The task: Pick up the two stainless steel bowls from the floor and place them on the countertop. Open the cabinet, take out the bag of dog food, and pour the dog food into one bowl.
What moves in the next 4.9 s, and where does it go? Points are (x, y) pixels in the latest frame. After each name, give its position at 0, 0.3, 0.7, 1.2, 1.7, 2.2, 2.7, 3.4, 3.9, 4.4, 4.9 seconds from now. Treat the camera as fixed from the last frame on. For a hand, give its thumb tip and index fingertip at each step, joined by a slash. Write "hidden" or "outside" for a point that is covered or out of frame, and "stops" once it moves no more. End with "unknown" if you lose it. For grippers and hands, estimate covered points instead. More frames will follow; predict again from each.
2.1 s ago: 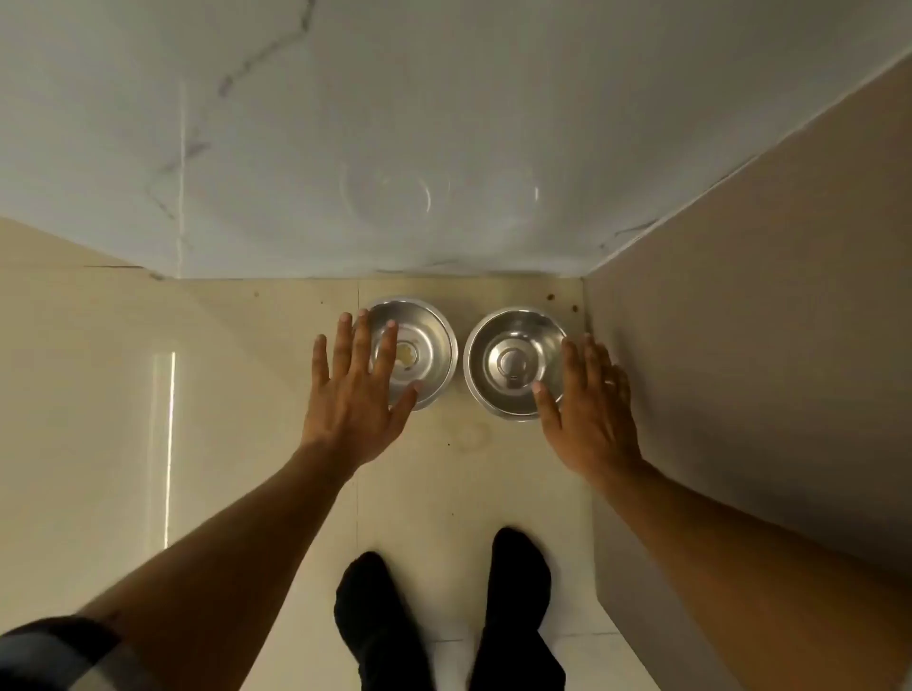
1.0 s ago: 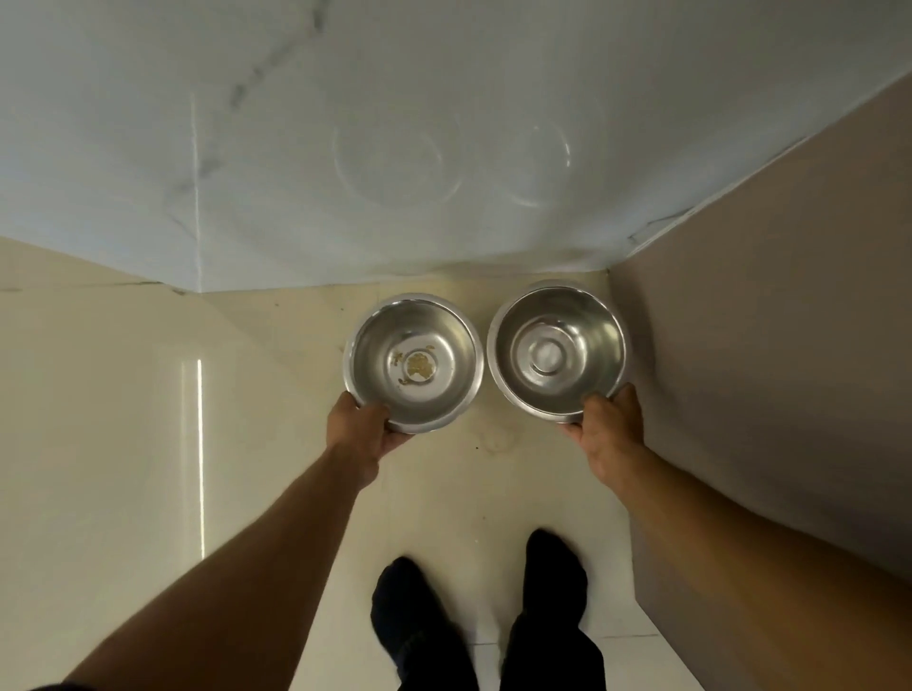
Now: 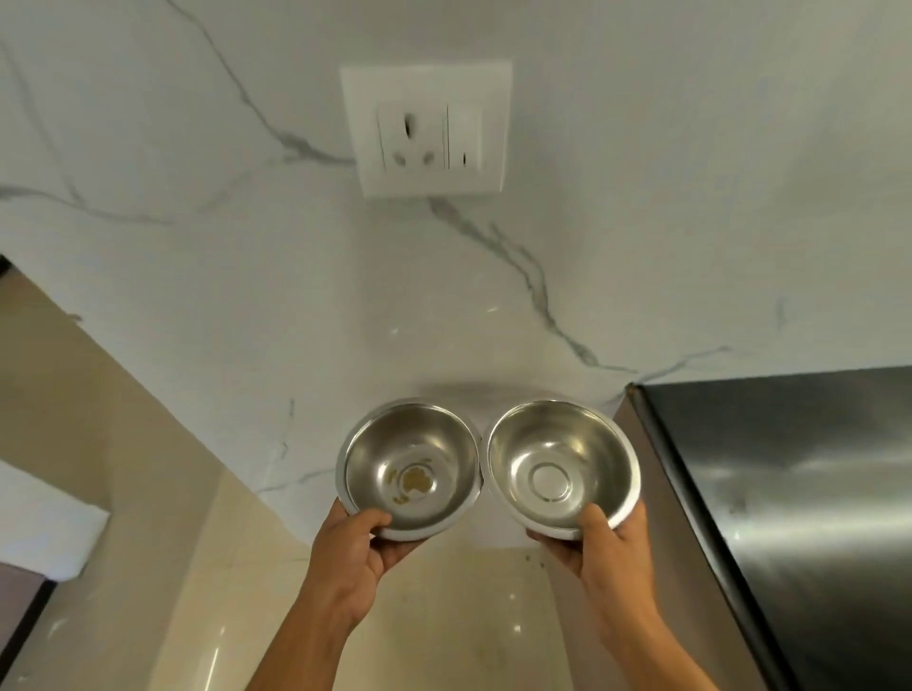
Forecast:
stainless steel bowl: (409, 469) (399, 440) (420, 457) (601, 519) outside outside outside outside outside stops
stainless steel bowl: (563, 469) (597, 432) (628, 457) (848, 505) outside outside outside outside outside stops
left hand: (391, 521)/(387, 475) (379, 496)/(371, 449) (395, 512)/(385, 464) (596, 591)/(571, 533) outside outside outside outside/(901, 520) outside unknown
right hand: (577, 516)/(595, 464) (607, 491)/(637, 426) (638, 522)/(665, 459) (879, 584)/(908, 513) outside outside outside outside outside unknown

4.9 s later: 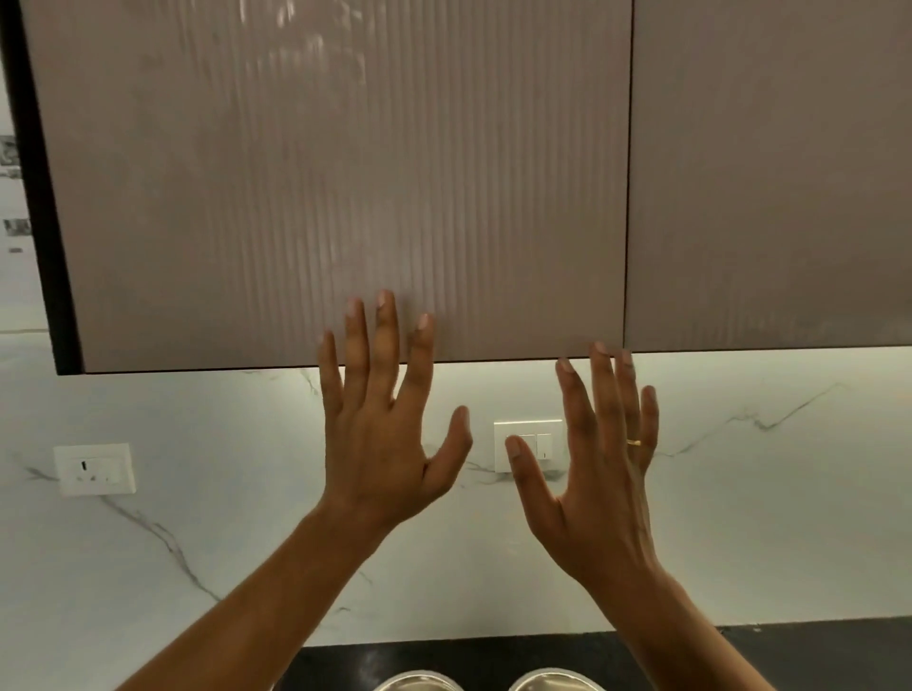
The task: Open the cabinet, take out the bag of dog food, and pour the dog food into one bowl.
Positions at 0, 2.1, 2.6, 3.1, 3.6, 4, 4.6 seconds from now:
red and black dog food bag: hidden (290, 223) (290, 223) (307, 227) (311, 235) (322, 234) (345, 214)
left hand: (468, 396)/(418, 303) outside (195, 87)/(105, 30) (265, 146)/(202, 137) (255, 168)/(296, 228) (281, 179)/(306, 231) (294, 192)/(329, 236)

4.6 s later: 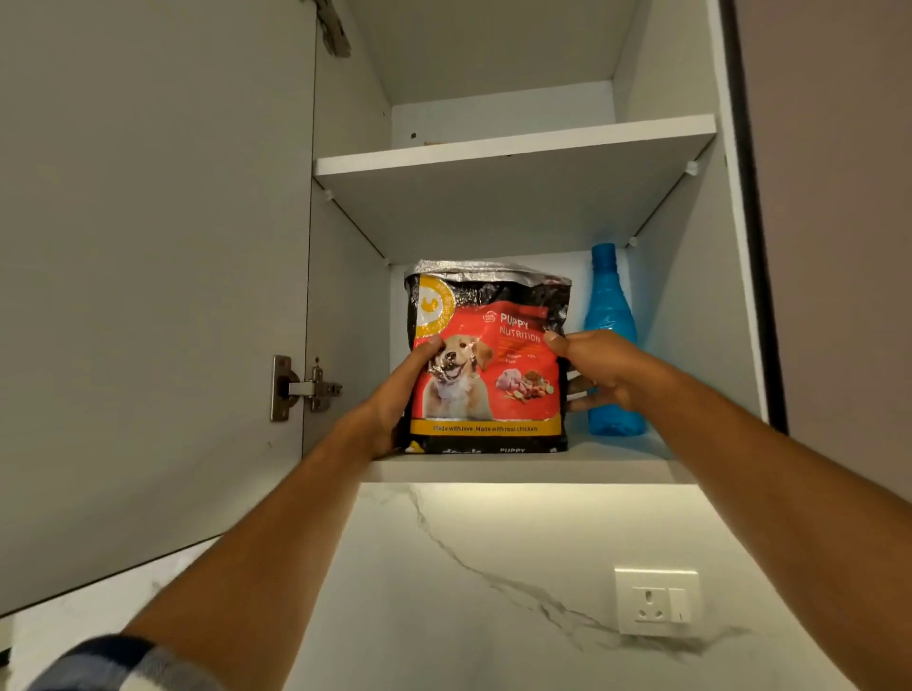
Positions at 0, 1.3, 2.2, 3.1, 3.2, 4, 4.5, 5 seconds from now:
red and black dog food bag: (486, 359) outside outside outside outside outside outside outside
left hand: (444, 343)/(466, 377) outside outside outside outside outside outside outside
right hand: (542, 333)/(540, 354) outside outside outside outside outside outside outside

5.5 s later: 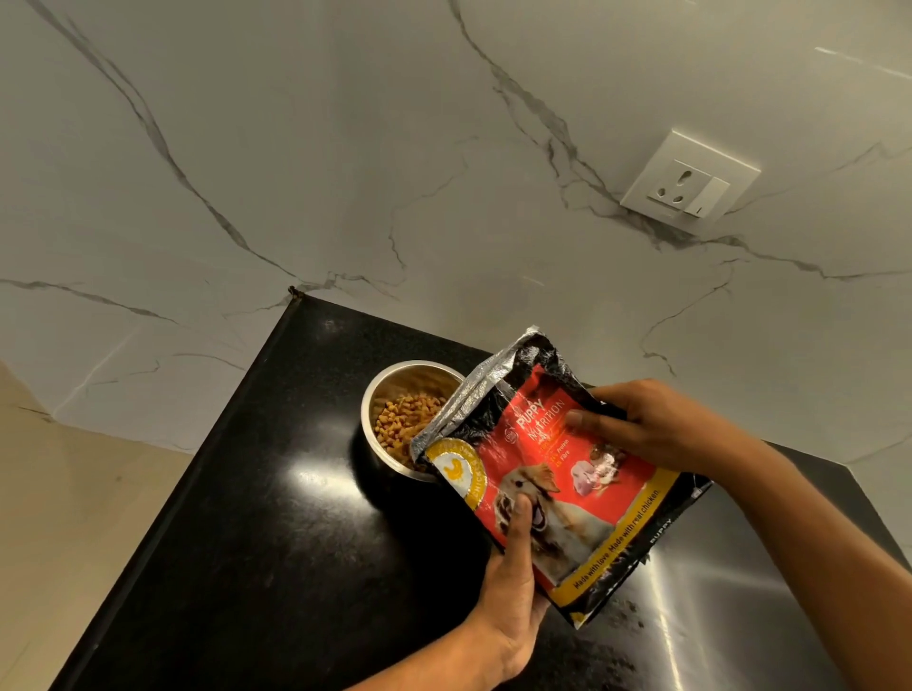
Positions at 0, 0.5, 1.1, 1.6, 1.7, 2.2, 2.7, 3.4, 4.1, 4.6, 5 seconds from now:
red and black dog food bag: (556, 474) (555, 478) (560, 475) (578, 457) (580, 453) (578, 450) (582, 456) (585, 455) (582, 446) (587, 474) (585, 489)
left hand: (553, 514)/(567, 521) (525, 509)/(547, 508) (489, 454)/(555, 489) (501, 436)/(561, 462) (501, 432)/(560, 458) (500, 436)/(561, 457) (502, 440)/(569, 463) (513, 435)/(562, 459) (507, 431)/(579, 460) (518, 442)/(569, 473) (533, 451)/(535, 464)
right hand: (569, 413)/(564, 415) (578, 419)/(560, 414) (580, 414)/(561, 410) (597, 384)/(580, 382) (598, 377)/(585, 376) (598, 378)/(577, 373) (603, 383)/(580, 380) (607, 374)/(583, 373) (598, 366)/(574, 363) (629, 415)/(606, 412) (649, 454)/(624, 451)

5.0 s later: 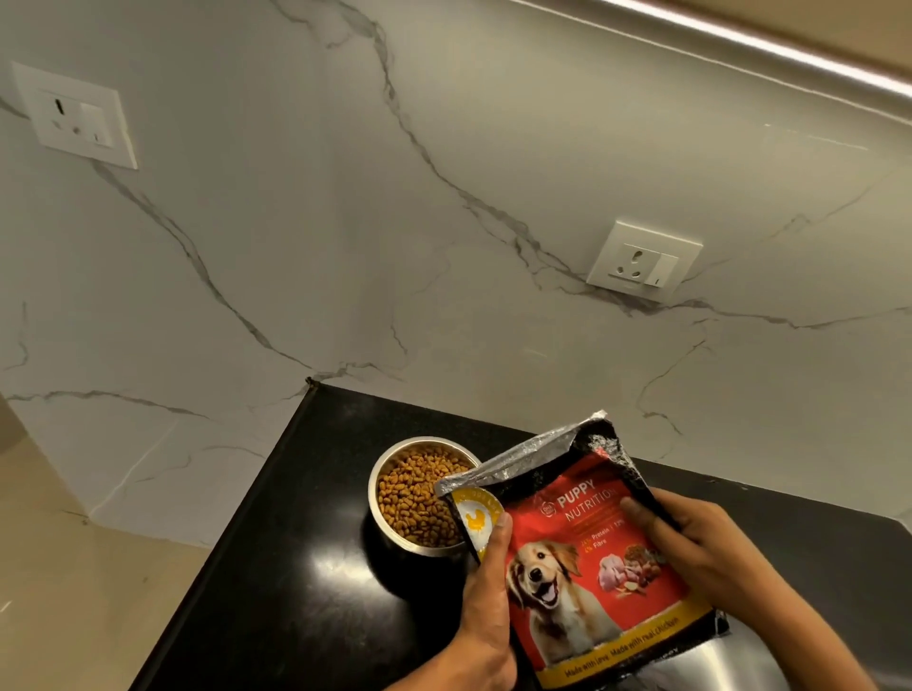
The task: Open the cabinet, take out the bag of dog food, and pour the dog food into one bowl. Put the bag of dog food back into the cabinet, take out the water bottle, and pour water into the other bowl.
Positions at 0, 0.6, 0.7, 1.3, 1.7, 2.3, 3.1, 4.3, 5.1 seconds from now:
red and black dog food bag: (579, 553) (589, 489) (604, 431) (618, 333) (681, 267) (651, 67) outside outside outside
left hand: (525, 516)/(536, 532) (546, 423)/(525, 413) (569, 361)/(540, 361) (595, 190)/(557, 219) (607, 6)/(598, 75) unknown
right hand: (628, 511)/(610, 511) (685, 481)/(653, 474) (709, 442)/(672, 436) (745, 340)/(701, 338) outside/(846, 224) outside outside outside outside

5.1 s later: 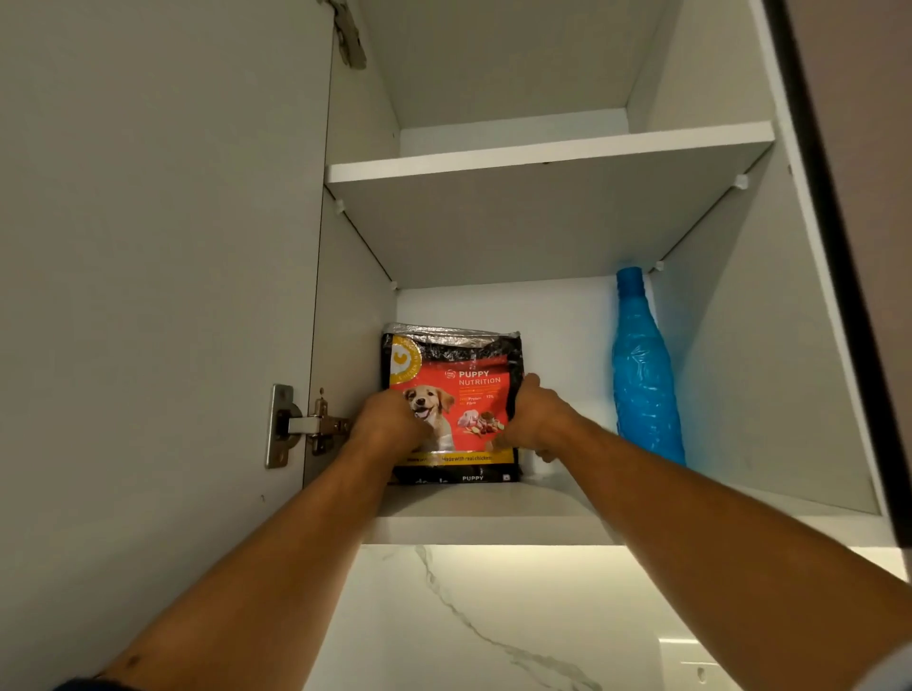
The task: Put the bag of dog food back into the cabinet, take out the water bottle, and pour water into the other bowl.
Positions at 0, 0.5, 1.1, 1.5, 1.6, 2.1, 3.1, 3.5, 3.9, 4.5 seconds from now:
blue plastic water bottle: (644, 375) (644, 375) (647, 382) (644, 382) (642, 381) (639, 377) (701, 336) (888, 485) outside outside
left hand: (432, 433)/(418, 421) (583, 293)/(513, 251) (670, 328)/(607, 303) (684, 355)/(626, 339) (685, 355)/(630, 343) (679, 340)/(629, 332) (768, 266)/(694, 261) outside/(817, 368) outside outside
right hand: (484, 448)/(520, 393) (573, 355)/(640, 312) (613, 392)/(662, 353) (605, 393)/(647, 367) (604, 395)/(648, 368) (599, 377)/(638, 360) (647, 345)/(690, 322) (806, 526)/(852, 474) outside outside

